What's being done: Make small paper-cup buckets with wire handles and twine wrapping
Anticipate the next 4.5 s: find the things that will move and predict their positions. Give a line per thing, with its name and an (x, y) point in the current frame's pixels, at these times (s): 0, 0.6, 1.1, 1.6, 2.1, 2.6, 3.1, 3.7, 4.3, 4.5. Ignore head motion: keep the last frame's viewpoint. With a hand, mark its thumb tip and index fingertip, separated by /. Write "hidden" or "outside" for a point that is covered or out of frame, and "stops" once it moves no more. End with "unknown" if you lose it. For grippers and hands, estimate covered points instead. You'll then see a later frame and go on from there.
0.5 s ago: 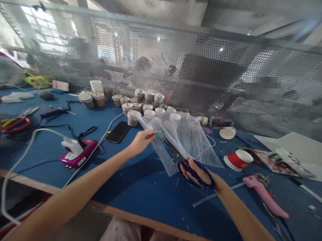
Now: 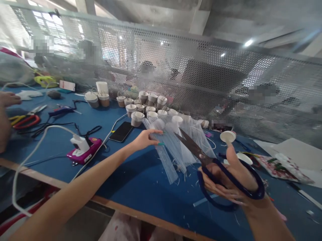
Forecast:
blue-handled scissors: (209, 164) (185, 161) (183, 160) (179, 159) stops
left hand: (159, 144)/(162, 133) (159, 145)/(162, 132) (161, 146)/(165, 132) (162, 149)/(165, 131) (162, 150)/(167, 131) (162, 151)/(167, 131) (162, 151)/(167, 131) (160, 140)/(163, 132) (161, 146)/(165, 133) (162, 148)/(166, 134)
right hand: (223, 146)/(209, 186) (185, 152)/(187, 174) (183, 153)/(182, 171) (181, 154)/(179, 168) (179, 153)/(178, 167) (174, 157)/(180, 167) (175, 160)/(181, 168) (174, 160)/(182, 166) (180, 155)/(180, 168) (179, 155)/(179, 168)

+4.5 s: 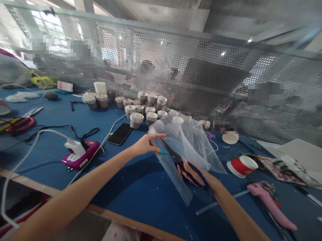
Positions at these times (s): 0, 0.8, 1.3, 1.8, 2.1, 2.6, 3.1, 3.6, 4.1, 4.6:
narrow sheer mesh strip: (177, 179) (177, 183) (176, 183) (179, 179) (180, 179) (181, 184) (182, 186) stops
left hand: (162, 152)/(166, 136) (162, 154)/(167, 137) (162, 154)/(167, 136) (157, 143)/(160, 136) (157, 148)/(159, 143) (157, 155)/(164, 141) (158, 157)/(166, 142) (158, 159)/(167, 143) stops
right hand: (181, 160)/(181, 174) (176, 165)/(183, 174) (176, 168)/(185, 173) (178, 168)/(185, 174) (179, 169)/(187, 178) (184, 162)/(184, 178) (183, 162)/(181, 176) (180, 163)/(183, 177) (182, 164)/(180, 177) (181, 164)/(181, 176)

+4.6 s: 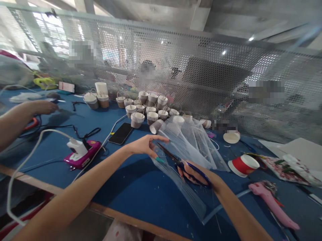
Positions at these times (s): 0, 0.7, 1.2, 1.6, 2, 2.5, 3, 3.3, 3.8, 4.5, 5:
blue-handled scissors: (181, 165) (181, 166) (179, 166) (180, 167) (181, 164) (200, 158) (252, 179) (216, 176) (272, 142) (249, 122) (219, 151)
sheer white mesh sheet: (192, 143) (192, 144) (193, 144) (193, 145) (194, 145) (199, 143) (191, 146) (197, 143) (205, 126) (199, 134) (199, 134)
narrow sheer mesh strip: (183, 186) (180, 190) (180, 190) (180, 190) (180, 189) (179, 189) (185, 183) (184, 184) (182, 183) (163, 131) (160, 138)
left hand: (160, 159)/(169, 142) (159, 161)/(170, 142) (160, 163)/(170, 143) (161, 163)/(169, 144) (160, 164)/(171, 145) (159, 157)/(168, 141) (160, 145)/(162, 132) (163, 152)/(164, 133) (165, 166)/(172, 147) (163, 140)/(163, 139) (162, 142)/(162, 134)
right hand: (182, 163)/(182, 175) (176, 168)/(183, 175) (183, 162)/(180, 176) (185, 166)/(179, 176) (182, 162)/(181, 175) (196, 150)/(187, 161) (194, 149)/(202, 153) (186, 161)/(188, 153) (217, 132)/(217, 131) (224, 119)/(226, 125) (210, 149)/(213, 152)

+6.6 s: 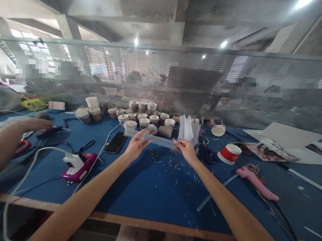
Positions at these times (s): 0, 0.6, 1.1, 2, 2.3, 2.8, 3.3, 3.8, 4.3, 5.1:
narrow sheer mesh strip: (156, 140) (179, 133) (185, 115) (162, 144) (158, 154) (155, 160) stops
paper-cup bucket with wire handle: (165, 132) (165, 132) (171, 127) (160, 144) (160, 144) (160, 143) (162, 143) (154, 137) (158, 140) (159, 141)
pink hot glue gun: (255, 181) (255, 181) (255, 181) (255, 181) (255, 181) (255, 181) (255, 181) (255, 181) (255, 181) (274, 181)
left hand: (146, 138)/(145, 131) (161, 153)/(166, 144) (168, 138)/(174, 129) (148, 146)/(148, 135) (145, 135)/(146, 142) (162, 152)/(160, 135) (164, 149)/(159, 137) (159, 142)/(152, 133) (161, 146)/(156, 137) (161, 146)/(159, 136)
right hand: (174, 141)/(173, 145) (204, 132)/(200, 140) (210, 132)/(203, 138) (190, 138)/(188, 143) (185, 142)/(185, 149) (180, 146)/(179, 142) (167, 157)/(168, 149) (177, 149)/(179, 149) (197, 150)/(200, 153) (279, 192)/(285, 201)

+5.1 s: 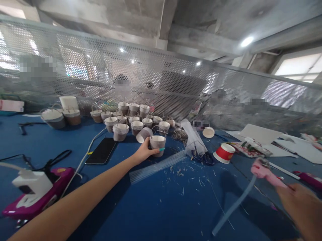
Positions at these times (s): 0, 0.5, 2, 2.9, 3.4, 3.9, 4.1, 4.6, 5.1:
paper-cup bucket with wire handle: (158, 145) (155, 144) (164, 149) stops
pink hot glue gun: (268, 175) (222, 134) (193, 157) (193, 158) (192, 159) (194, 158) (193, 159) (196, 156) (192, 158)
left hand: (161, 149)/(156, 139) (160, 147)/(156, 140) (171, 157)/(163, 148) stops
right hand: (275, 185)/(282, 192) (214, 138)/(214, 148) (185, 161)/(184, 167) (186, 164)/(192, 172) (187, 166)/(194, 172) (185, 162)/(188, 170) (186, 163)/(190, 169) (188, 163)/(191, 169) (185, 163)/(189, 168)

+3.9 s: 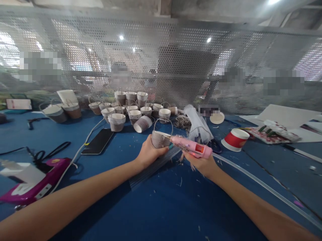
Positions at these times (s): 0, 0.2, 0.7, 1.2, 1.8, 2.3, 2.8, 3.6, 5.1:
right hand: (183, 151)/(186, 160) (184, 152)/(189, 159) (187, 153)/(190, 159) (183, 152)/(187, 158) (183, 151)/(183, 156) (182, 153)/(177, 151) (184, 151)/(184, 152) (188, 151)/(191, 156) unknown

